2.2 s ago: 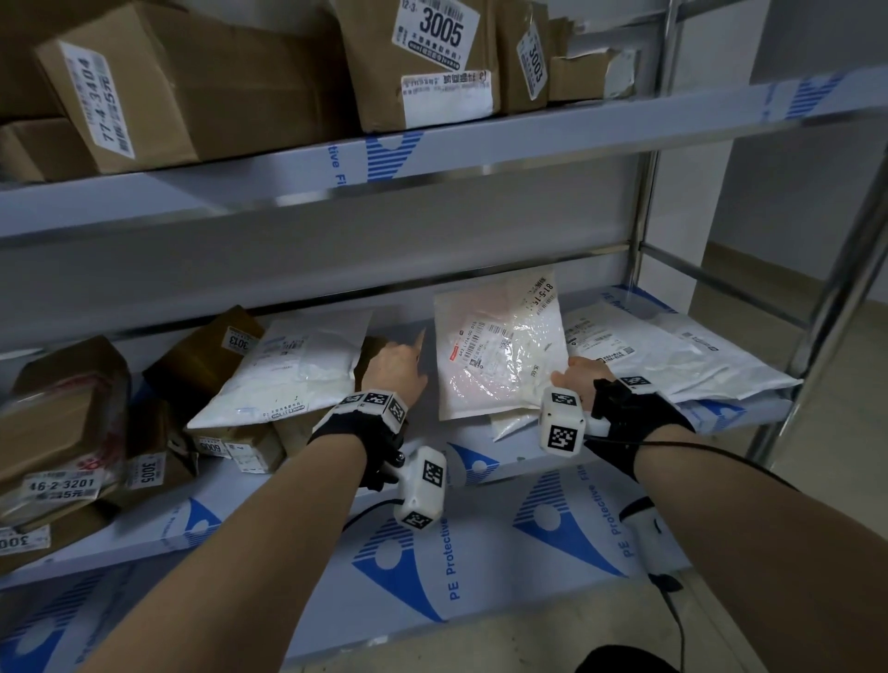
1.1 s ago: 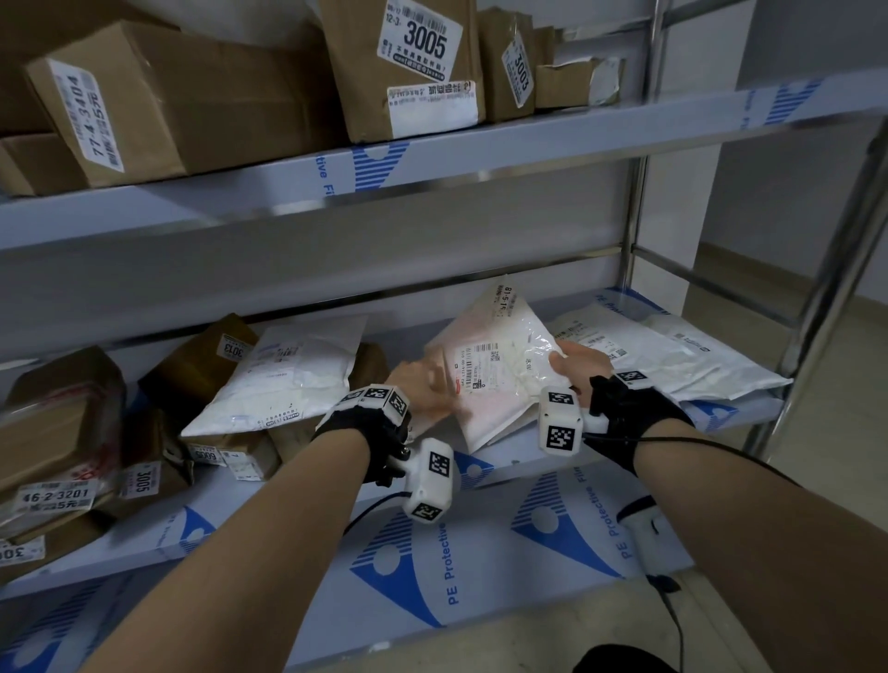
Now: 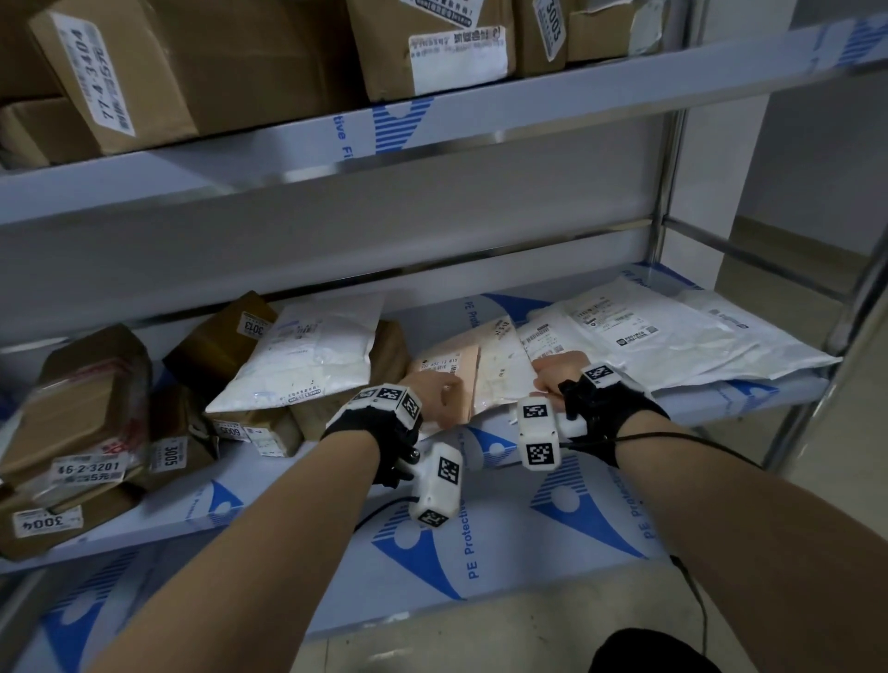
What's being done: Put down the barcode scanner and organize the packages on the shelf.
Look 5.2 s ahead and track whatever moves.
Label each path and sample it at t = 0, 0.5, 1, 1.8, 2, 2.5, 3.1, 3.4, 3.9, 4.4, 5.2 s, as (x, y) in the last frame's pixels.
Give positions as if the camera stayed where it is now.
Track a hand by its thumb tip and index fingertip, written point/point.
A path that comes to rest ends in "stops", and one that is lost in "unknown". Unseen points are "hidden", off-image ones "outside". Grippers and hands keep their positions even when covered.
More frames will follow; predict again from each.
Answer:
pale pink mailer: (475, 366) (459, 366) (455, 365) (362, 412) stops
small white padded mailer: (305, 354) (305, 354) (305, 354) (296, 348) (303, 336) (479, 335) (465, 348) stops
brown box with green lettering: (358, 377) (358, 377) (358, 377) (358, 377) (358, 377) (351, 374) (352, 370) (341, 337) (247, 404) outside outside
left hand: (448, 414)/(460, 383) (433, 401)/(433, 391) (418, 412)/(436, 406) (253, 386)/(261, 380) (249, 363)/(254, 370) (306, 369)/(294, 372) (311, 366)/(303, 383) (292, 345)/(290, 346) (169, 486)/(176, 477) outside outside
right hand: (528, 362)/(528, 372) (464, 388)/(472, 399) (474, 382)/(471, 368) (314, 355)/(340, 372) (354, 349)/(357, 351) (494, 326)/(504, 334) (360, 369)/(370, 387) (340, 346)/(359, 359) (307, 418)/(303, 405) outside outside

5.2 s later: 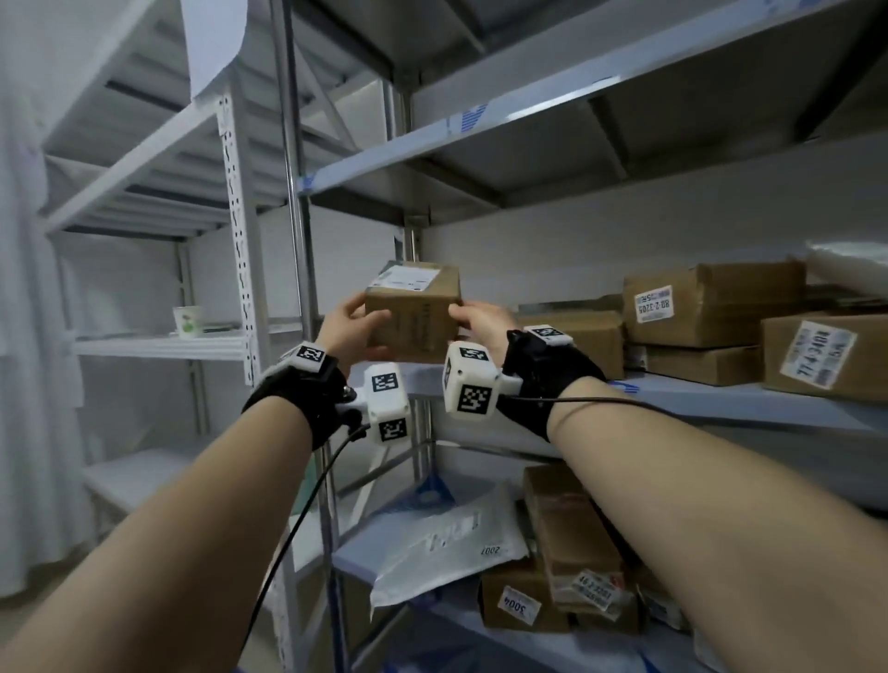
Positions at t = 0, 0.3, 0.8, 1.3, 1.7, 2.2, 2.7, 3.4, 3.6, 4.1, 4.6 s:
brown box with green lettering: (413, 311) (444, 346) (435, 342) stops
long brown box labeled 46-2-3201: (572, 538) (572, 538) (572, 538) (575, 526) (580, 511) (569, 528) (572, 273) (585, 260) (587, 263) (584, 284) (584, 284)
left hand: (389, 316)/(387, 295) (439, 355)/(430, 339) (526, 457)/(529, 464) (566, 515)/(543, 531) (568, 537)/(552, 530) (581, 523)/(555, 544) (566, 269)/(535, 308) (573, 305)/(559, 271) (577, 302)/(559, 269) (661, 464)/(668, 466) (657, 592)/(662, 591)
right hand: (447, 315)/(447, 308) (462, 333)/(463, 338) (576, 437)/(573, 434) (649, 537)/(657, 556) (596, 535)/(608, 540) (677, 556)/(675, 566) (653, 293)/(644, 319) (629, 291)/(633, 298) (633, 291)/(630, 295) (710, 469)/(708, 461) (753, 608)/(744, 607)

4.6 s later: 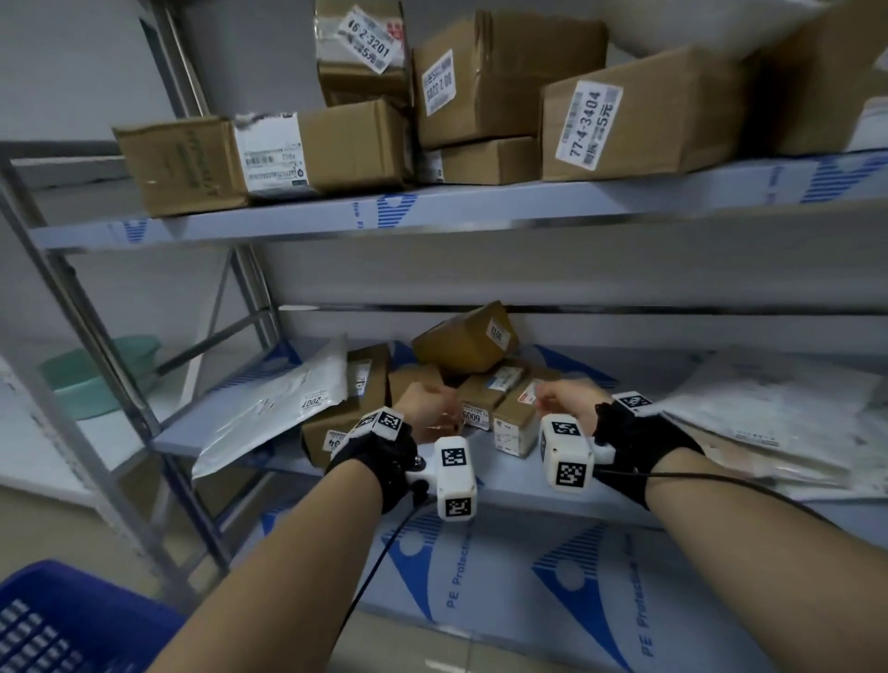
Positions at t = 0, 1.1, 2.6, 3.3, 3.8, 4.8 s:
white bubble mailer labeled 2007: (277, 405) (246, 382) (280, 332) (360, 358) (397, 325) (435, 343)
left hand: (457, 405)/(462, 403) (276, 410)/(285, 400) (282, 382)/(280, 390) (295, 355)/(293, 334) (397, 361)/(391, 377) (384, 389)/(381, 388)
right hand: (534, 401)/(528, 401) (343, 396)/(346, 389) (424, 319)/(410, 339) (447, 357)/(449, 369) (462, 366)/(467, 387) (496, 356)/(488, 394)

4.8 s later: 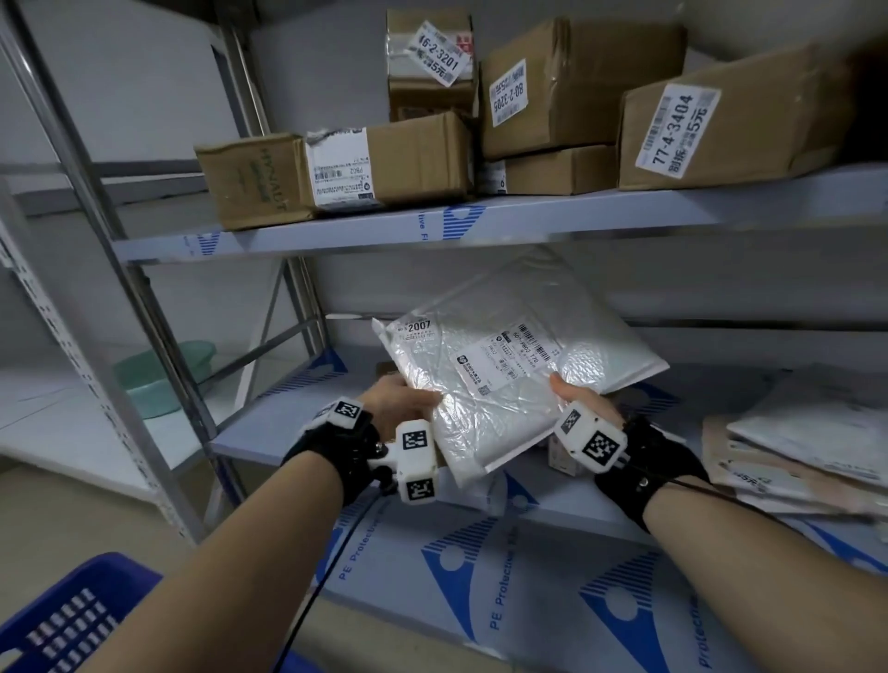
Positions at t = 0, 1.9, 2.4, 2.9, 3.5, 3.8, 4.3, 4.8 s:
white bubble mailer labeled 2007: (516, 361) (300, 417) (275, 418) stops
flat brown box labeled 3004: (370, 418) (370, 418) (382, 410) (360, 402) (344, 419) (368, 425) (373, 409) (389, 394)
left hand: (440, 402)/(436, 401) (287, 431)/(278, 430) (372, 419)/(365, 438) (349, 403)/(351, 415) (353, 401)/(353, 424) (352, 412)/(342, 423) (346, 440)/(349, 408) (382, 385)/(388, 374)
right hand: (554, 371)/(545, 410) (405, 368)/(398, 368) (426, 397)/(432, 400) (389, 369)/(393, 369) (388, 368)/(396, 380) (408, 406)/(418, 415) (403, 404)/(413, 411) (503, 367)/(508, 368)

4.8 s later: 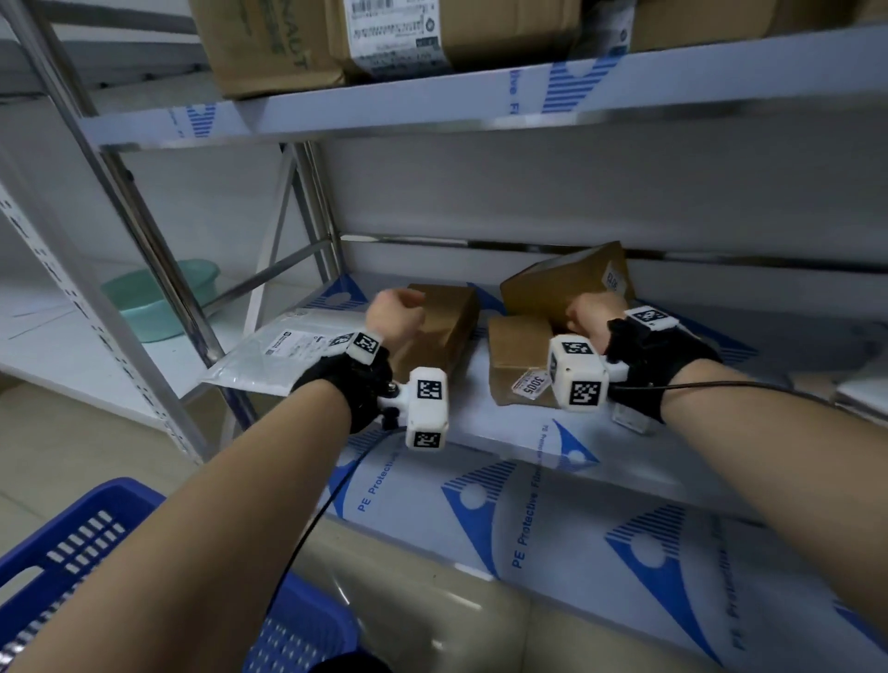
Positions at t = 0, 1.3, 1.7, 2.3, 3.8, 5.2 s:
flat brown box labeled 3004: (433, 330) (415, 338) stops
small brown box labeled 3005: (522, 361) (531, 386) (504, 374) (520, 370) stops
yellow-taped box labeled 3013: (566, 283) (566, 283) (566, 283) (581, 279) (571, 381) (609, 341)
small brown box labeled 6005: (628, 343) (628, 343) (628, 343) (628, 343) (628, 343) (737, 351)
left hand: (418, 319)/(425, 306) (491, 359)/(492, 382) (466, 372)/(481, 363) (576, 277)/(564, 282) (533, 369)/(532, 357) (700, 311)/(702, 320)
right hand: (566, 304)/(566, 306) (537, 362)/(534, 365) (518, 360)/(512, 364) (641, 258)/(637, 266) (599, 361)/(593, 377) (756, 334)/(754, 348)

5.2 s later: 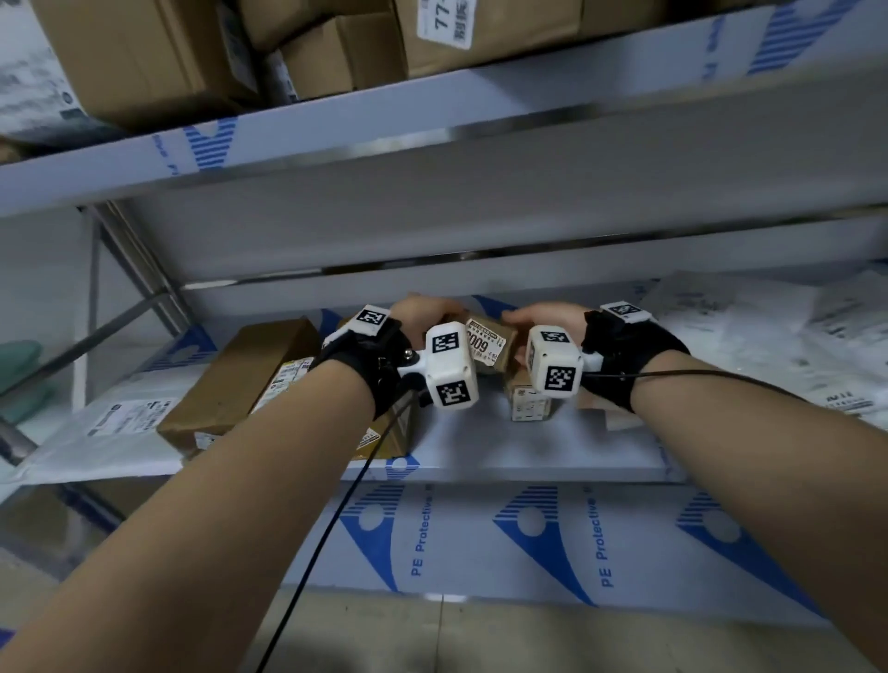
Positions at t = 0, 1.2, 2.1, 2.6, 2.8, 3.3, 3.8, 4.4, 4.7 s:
small brown box labeled 6005: (483, 341) (440, 397) (495, 388) (495, 400) stops
narrow brown box with white labels: (529, 394) (529, 394) (529, 394) (518, 362) (527, 330) (541, 322) (561, 339) (567, 337) (560, 317)
left hand: (461, 310)/(457, 319) (431, 360)/(440, 356) (480, 402)/(494, 377) (472, 399)/(495, 390) (475, 380)/(498, 365) (525, 332)/(515, 347) (497, 381)/(511, 324) (535, 309)/(537, 346) (533, 326)/(522, 346)
right hand: (512, 320)/(509, 334) (471, 376)/(487, 388) (540, 366)/(549, 374) (503, 354)/(516, 372) (517, 365)/(515, 366) (557, 325)/(546, 349) (609, 293)/(567, 326) (572, 312)/(559, 332) (570, 315)/(559, 330)

